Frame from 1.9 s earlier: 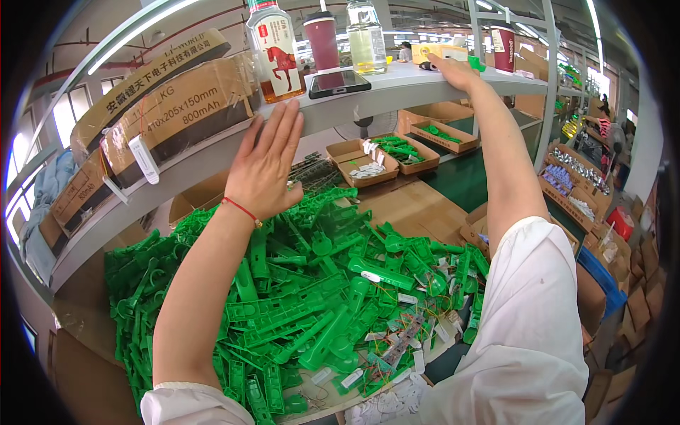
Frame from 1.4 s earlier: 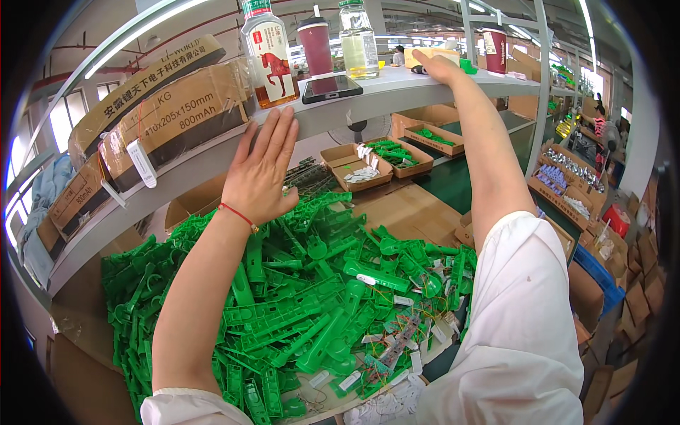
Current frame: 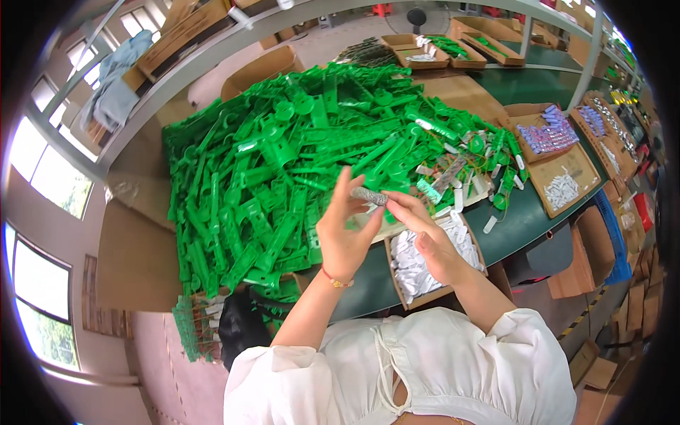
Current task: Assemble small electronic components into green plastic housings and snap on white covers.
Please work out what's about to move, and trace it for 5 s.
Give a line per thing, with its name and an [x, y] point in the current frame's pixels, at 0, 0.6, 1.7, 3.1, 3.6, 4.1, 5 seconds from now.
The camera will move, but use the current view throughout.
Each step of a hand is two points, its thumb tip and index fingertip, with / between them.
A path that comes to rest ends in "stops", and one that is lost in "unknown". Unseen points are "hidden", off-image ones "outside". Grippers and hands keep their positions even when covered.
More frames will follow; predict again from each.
green plastic housing: [279, 238] [279, 238] [279, 238] [279, 238] [279, 238] [300, 232] [365, 264]
white oval cover: hidden hidden hidden hidden hidden [401, 236] [363, 286]
left hand: [377, 208]/[349, 167] [356, 266]/[351, 220] [348, 263]/[341, 254] [363, 292]/[340, 265] [270, 250]/[257, 231] [318, 249]/[311, 236] [383, 307]/[355, 252]
right hand: [418, 236]/[389, 199] [367, 259]/[362, 252] [352, 276]/[353, 279] [348, 289]/[340, 294] [384, 276]/[383, 273] [407, 245]/[405, 241] [367, 287]/[371, 289]

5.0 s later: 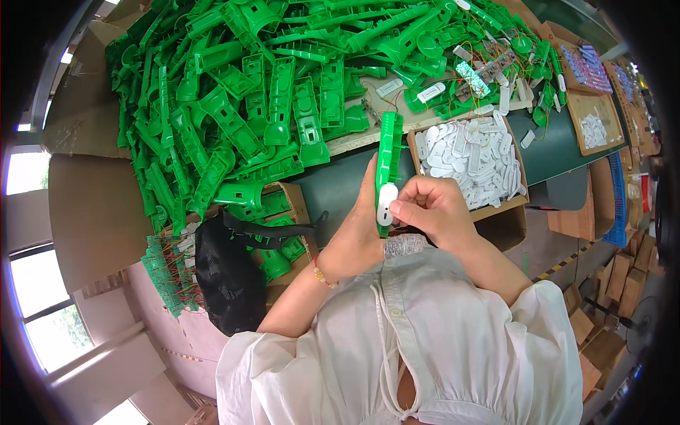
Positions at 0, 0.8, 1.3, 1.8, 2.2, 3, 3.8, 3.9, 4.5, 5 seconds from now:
green plastic housing: [389, 170] [396, 167] [403, 168] [401, 175] [370, 166] [306, 160] [316, 138] [315, 138] [349, 160] [354, 161]
white oval cover: [387, 204] hidden hidden hidden [363, 193] [298, 187] [309, 181] [308, 179] [333, 185] [335, 190]
small circuit board with wires: [374, 103] [374, 103] [374, 103] [374, 103] [374, 103] [390, 105] [380, 191] [384, 185] [355, 203] [355, 203]
left hand: [417, 237]/[374, 152] [371, 216]/[328, 154] [374, 225]/[297, 166] [369, 188]/[360, 171] [369, 204]/[358, 170] [327, 182]/[319, 162] [366, 184]/[339, 157] [365, 182]/[340, 159] [290, 169]/[353, 153] [310, 175]/[360, 157]
right hand: [394, 206]/[399, 208] [398, 186]/[389, 184] [404, 178]/[392, 173] [398, 188]/[387, 186] [372, 201]/[371, 201] [405, 117]/[397, 100] [399, 196]/[379, 165] [395, 193]/[386, 167] [384, 214]/[376, 189] [385, 217]/[378, 196]

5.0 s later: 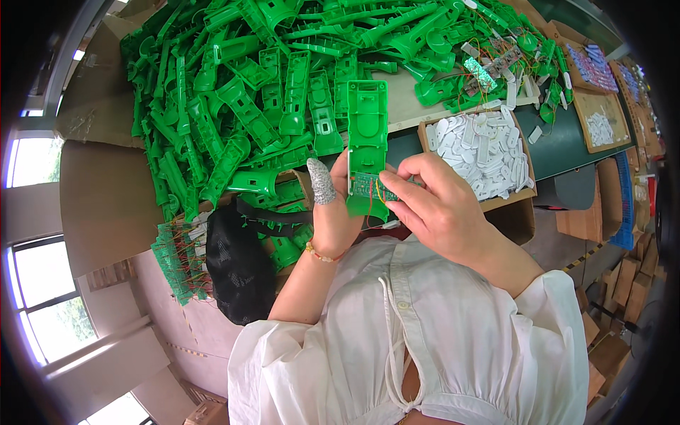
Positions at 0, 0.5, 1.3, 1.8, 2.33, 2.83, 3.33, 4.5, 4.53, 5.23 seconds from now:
green plastic housing: [368, 147] [375, 150] [378, 159] [364, 157] [350, 141] [385, 135] [392, 140] hidden hidden hidden
green plastic housing: [295, 91] [295, 91] [295, 91] [295, 91] [295, 91] [295, 91] [295, 91] [310, 91] [315, 99] [383, 127]
white oval cover: [350, 173] [355, 173] [361, 181] [347, 175] [338, 163] [362, 172] [375, 165] hidden hidden hidden
white oval cover: hidden hidden hidden hidden hidden hidden hidden [456, 153] [453, 153] [438, 166]
small circuit board with wires: [369, 186] [370, 189] [373, 195] [378, 191] [358, 178] [377, 181] [388, 176] hidden hidden hidden
small circuit board with wires: hidden hidden hidden hidden [402, 160] hidden hidden [399, 136] stops
left hand: [326, 158]/[374, 143] [331, 168]/[369, 142] [345, 178]/[371, 148] [363, 180]/[367, 156] [357, 167]/[349, 140] [380, 189]/[366, 144] [383, 187]/[384, 145] [317, 126]/[309, 110] [332, 129]/[327, 116] [417, 175]/[397, 140]
right hand: [398, 201]/[391, 179] [402, 202]/[393, 180] [400, 203]/[392, 184] [389, 203]/[389, 173] [395, 170]/[401, 156] [391, 181]/[381, 166] [402, 178]/[396, 158] [462, 168]/[458, 155] [459, 163]/[455, 149] [458, 149]/[445, 150]

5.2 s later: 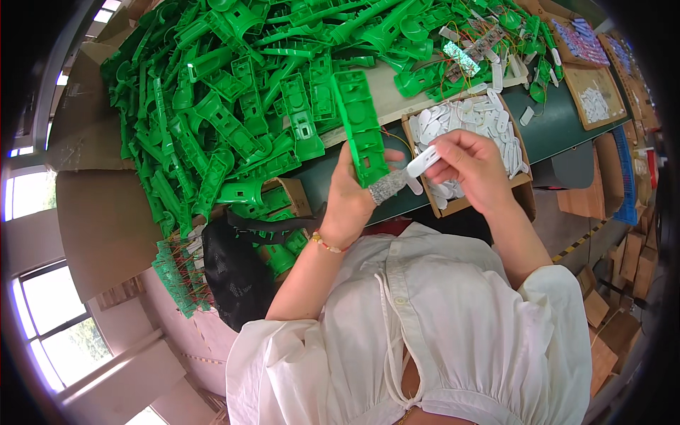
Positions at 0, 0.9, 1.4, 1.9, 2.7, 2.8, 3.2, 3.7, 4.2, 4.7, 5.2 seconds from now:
green plastic housing: [360, 127] [367, 147] [312, 165] [303, 164] [315, 150] [323, 154] [340, 140] [356, 144] [357, 147] [384, 152] [379, 156]
white oval cover: [423, 161] [385, 178] [338, 180] [302, 183] [310, 174] [315, 178] [335, 180] [345, 179] [342, 170] [358, 182] [357, 192]
small circuit board with wires: [384, 131] [384, 131] [384, 131] [369, 139] [372, 169] [363, 208] [347, 189] [356, 190] [361, 186] [379, 197] [377, 196]
left hand: [400, 173]/[378, 138] [415, 216]/[354, 136] [300, 164]/[326, 166] [331, 170]/[325, 158] [326, 168]/[335, 152] [291, 161]/[339, 154] [317, 167]/[345, 146] [342, 172]/[359, 151] [351, 178]/[363, 153] [370, 196]/[373, 156] [376, 202]/[378, 163]
right hand: [443, 142]/[430, 144] [389, 185]/[393, 184] [388, 160]/[394, 155] [382, 138]/[379, 126] [387, 180]/[381, 157] [379, 212]/[367, 187] [376, 192]/[360, 175] [380, 194]/[368, 175] [373, 196]/[363, 175] [382, 206]/[375, 188] [384, 204]/[380, 180]

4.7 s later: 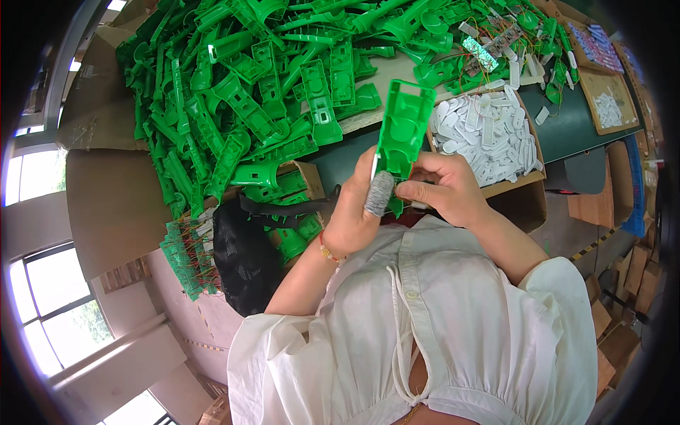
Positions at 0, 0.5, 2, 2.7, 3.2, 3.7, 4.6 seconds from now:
green plastic housing: [402, 138] [396, 142] [445, 172] [500, 165] [521, 220] hidden hidden
white oval cover: [375, 167] [373, 177] hidden [500, 179] hidden hidden hidden
left hand: [386, 181]/[391, 142] [392, 188]/[395, 149] [409, 189]/[374, 139] [301, 85]/[275, 59] [325, 70]/[312, 55] [400, 38]/[392, 11] [392, 155]/[374, 128]
right hand: [398, 191]/[391, 173] [400, 190]/[397, 166] [472, 164]/[427, 151] [498, 168]/[485, 151] [550, 213]/[535, 197] [467, 124]/[458, 121] [470, 138]/[472, 129]

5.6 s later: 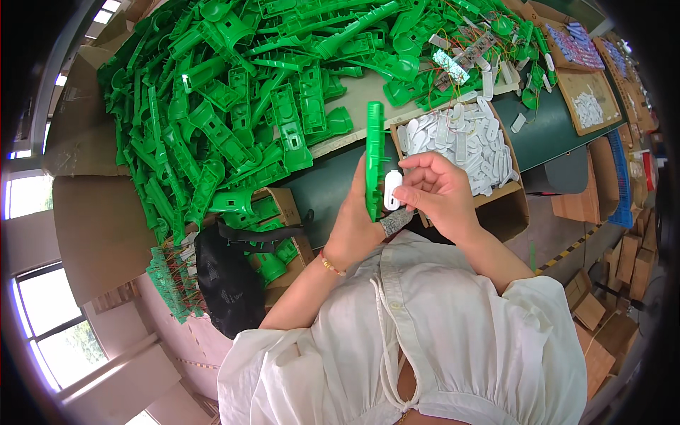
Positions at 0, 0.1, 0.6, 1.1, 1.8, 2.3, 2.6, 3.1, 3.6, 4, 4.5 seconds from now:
green plastic housing: [375, 159] [384, 163] [346, 156] [309, 139] [306, 124] [341, 126] [342, 128] [360, 140] [350, 136] [349, 134] [370, 138]
white oval cover: [392, 190] [389, 190] [347, 180] [314, 180] [323, 173] [337, 165] [336, 166] [345, 166] [339, 162] [336, 158] [348, 176]
small circuit board with wires: [450, 67] [450, 67] [450, 67] [426, 97] [393, 153] [361, 172] [357, 176] [374, 182] [375, 165] [358, 171] [370, 186]
left hand: [396, 213]/[372, 148] [400, 217]/[378, 151] [361, 192]/[354, 164] [356, 171]/[342, 149] [371, 153]/[350, 134] [316, 141]/[372, 137] [311, 144]/[358, 130] [358, 165]/[365, 141] [358, 164]/[354, 141] [353, 159]/[357, 141] [372, 185]/[372, 149]
right hand: [399, 189]/[401, 164] [396, 189]/[405, 167] [418, 144]/[421, 136] [444, 102]/[447, 94] [403, 165]/[406, 138] [390, 186]/[384, 165] [389, 184]/[377, 169] [388, 195]/[381, 171] [382, 172]/[386, 159] [391, 158]/[390, 135] [384, 191]/[372, 164]

